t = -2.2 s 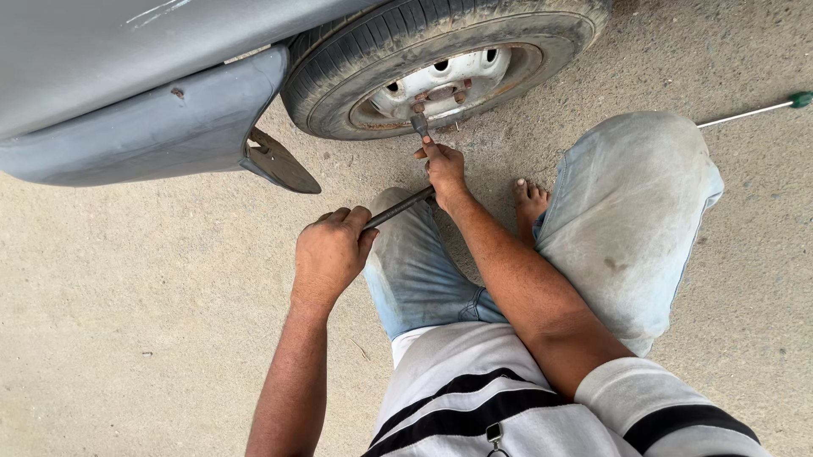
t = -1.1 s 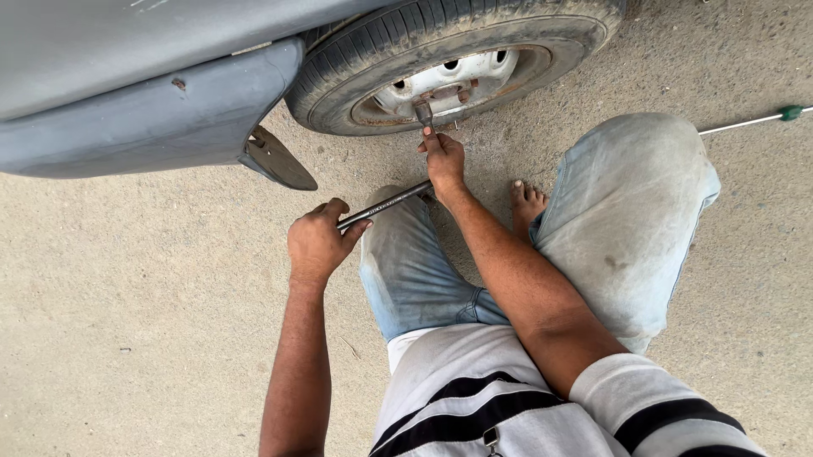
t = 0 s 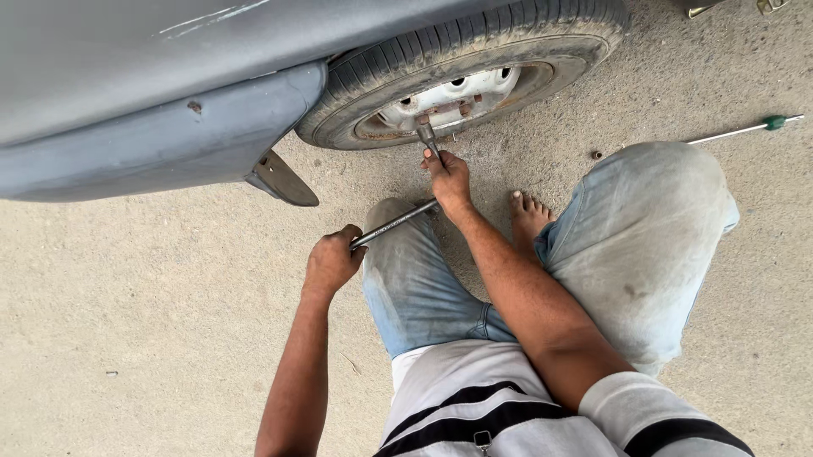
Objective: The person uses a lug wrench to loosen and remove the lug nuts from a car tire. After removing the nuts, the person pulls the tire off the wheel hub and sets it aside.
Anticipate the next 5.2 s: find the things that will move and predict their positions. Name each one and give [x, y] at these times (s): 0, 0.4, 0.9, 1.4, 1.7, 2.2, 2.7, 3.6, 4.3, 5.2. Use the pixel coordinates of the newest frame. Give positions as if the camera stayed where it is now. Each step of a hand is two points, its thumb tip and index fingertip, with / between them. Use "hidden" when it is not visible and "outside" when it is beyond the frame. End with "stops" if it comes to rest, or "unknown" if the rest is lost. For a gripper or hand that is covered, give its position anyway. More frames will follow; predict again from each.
L-shaped metal lug wrench: [409, 215] [409, 205] [404, 212] [422, 151] [414, 212] [415, 145] [391, 205] [405, 213] [392, 207] [400, 216]
left hand: [363, 243]/[356, 231] [382, 219]/[359, 209] [351, 231]/[355, 227] [424, 222]/[418, 205] [380, 214]/[380, 203] [486, 201]/[486, 178] [308, 226]/[314, 231] [400, 255]/[370, 228] [292, 224]/[301, 226] [352, 235]/[342, 237]
right hand: [424, 149]/[420, 166] [425, 146]/[418, 164] [418, 151]/[422, 170] [421, 144]/[415, 166] [416, 147]/[414, 169] [418, 147]/[415, 166] [415, 147]/[420, 163] [419, 142]/[417, 165] [408, 145]/[411, 165] [407, 151]/[411, 170]

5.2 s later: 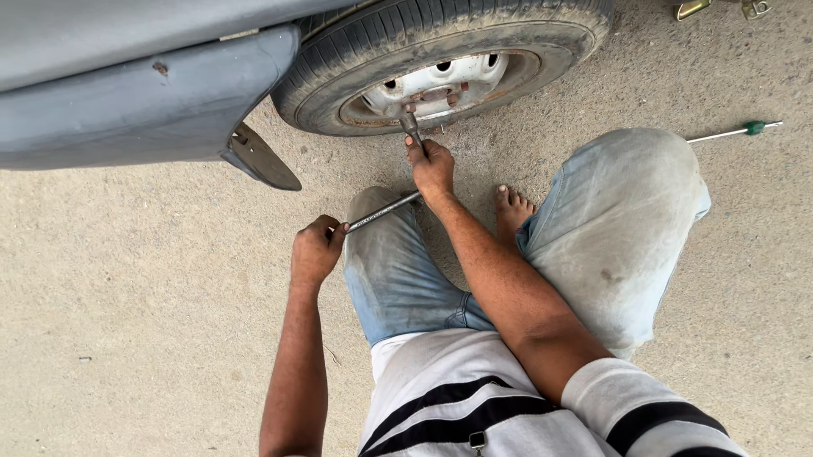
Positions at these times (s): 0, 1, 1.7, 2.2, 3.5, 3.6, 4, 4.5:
L-shaped metal lug wrench: [396, 204] [445, 187] [393, 196] [395, 211] [394, 201] [396, 197] [392, 211] [446, 193]
left hand: [347, 220]/[337, 221] [542, 180]/[552, 158] [337, 241]/[337, 235] [298, 222]/[306, 215] [318, 213]/[325, 211] [326, 204]/[331, 204] [307, 234]/[312, 228] [533, 227]/[548, 201]
right hand: [407, 140]/[410, 159] [428, 129]/[405, 151] [412, 140]/[412, 155] [421, 138]/[420, 155] [408, 136]/[411, 151] [412, 138]/[413, 152] [416, 139]/[418, 154] [431, 128]/[408, 140]

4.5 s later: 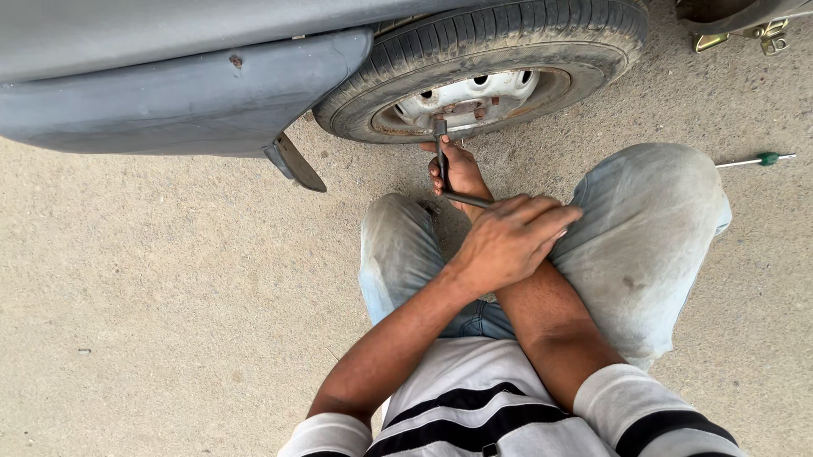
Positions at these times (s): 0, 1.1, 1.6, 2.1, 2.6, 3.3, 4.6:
L-shaped metal lug wrench: [467, 199] [407, 216] [467, 203] [407, 212] [407, 207] [491, 205] [400, 215]
left hand: [561, 233]/[578, 208] [324, 235]/[327, 232] [561, 230]/[579, 201] [316, 226]/[318, 219] [322, 213]/[331, 211] [604, 263]/[629, 223] [302, 213]/[320, 212]
right hand: [450, 136]/[425, 148] [436, 148]/[431, 162] [451, 142]/[424, 155] [432, 147]/[427, 165] [433, 150]/[430, 168] [447, 143]/[421, 158] [425, 165]/[426, 171]

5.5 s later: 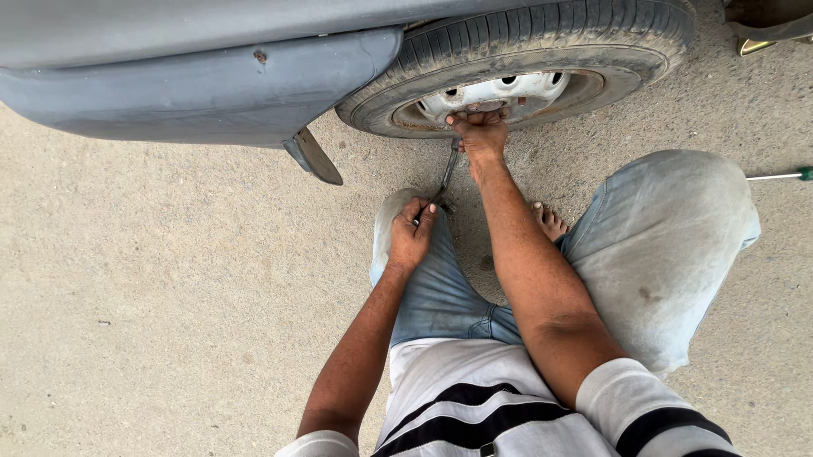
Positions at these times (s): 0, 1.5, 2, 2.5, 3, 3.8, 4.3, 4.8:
right hand: [449, 115]/[458, 119] [448, 116]/[455, 125] [451, 113]/[448, 126] [453, 114]/[449, 128] [454, 114]/[460, 127] [454, 116]/[453, 131] [458, 114]/[450, 130] [456, 117]/[447, 133]

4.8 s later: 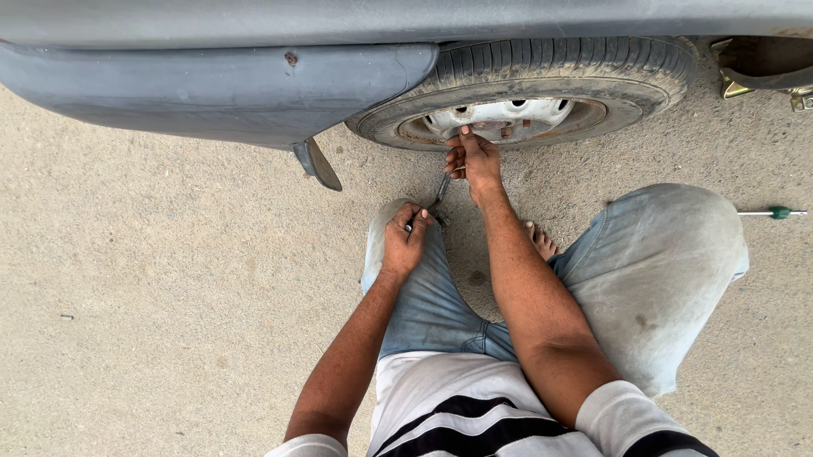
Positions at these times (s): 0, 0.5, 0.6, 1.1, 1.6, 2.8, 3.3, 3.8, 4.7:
right hand: [459, 132]/[448, 147] [458, 129]/[461, 139] [456, 131]/[453, 144] [457, 130]/[461, 136] [454, 132]/[459, 143] [457, 130]/[457, 145] stops

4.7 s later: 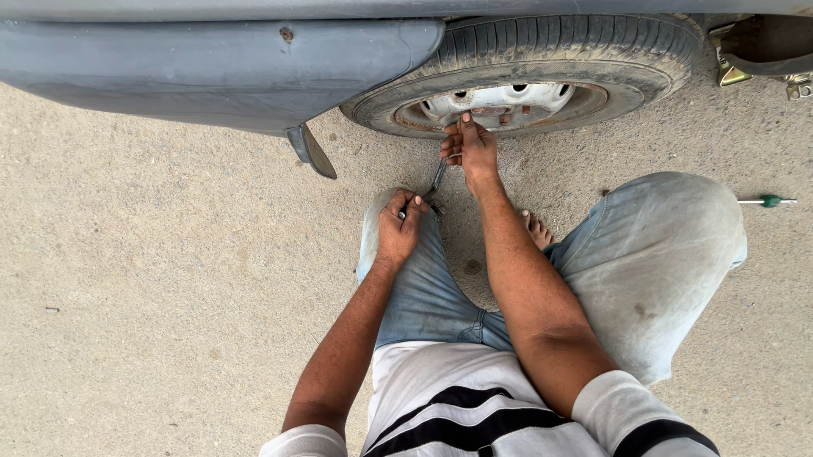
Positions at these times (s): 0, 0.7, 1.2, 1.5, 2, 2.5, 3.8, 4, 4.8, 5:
L-shaped metal lug wrench: [433, 189] [432, 190] [436, 196] [434, 191] [435, 194] [435, 188] [438, 191] [438, 194] [466, 222] [476, 214]
rusty lug nut: [460, 119] [456, 123] [458, 127] [458, 124] [458, 126] [465, 118] [459, 115] [464, 124] [558, 241] [558, 241]
left hand: [417, 197]/[420, 206] [418, 199]/[420, 209] [420, 201]/[422, 208] [419, 200]/[421, 208] [420, 200]/[422, 209] [419, 200]/[421, 208] [424, 203]/[427, 211] [425, 204]/[427, 211] [445, 224]/[446, 241] [470, 234]/[474, 233]
right hand: [461, 119]/[448, 135] [453, 122]/[459, 132] [455, 122]/[458, 135] [454, 123]/[459, 138] [457, 121]/[460, 129] [457, 122]/[451, 136] [464, 130]/[455, 142] [463, 132]/[468, 138] [480, 172]/[481, 176] [483, 162]/[483, 159]

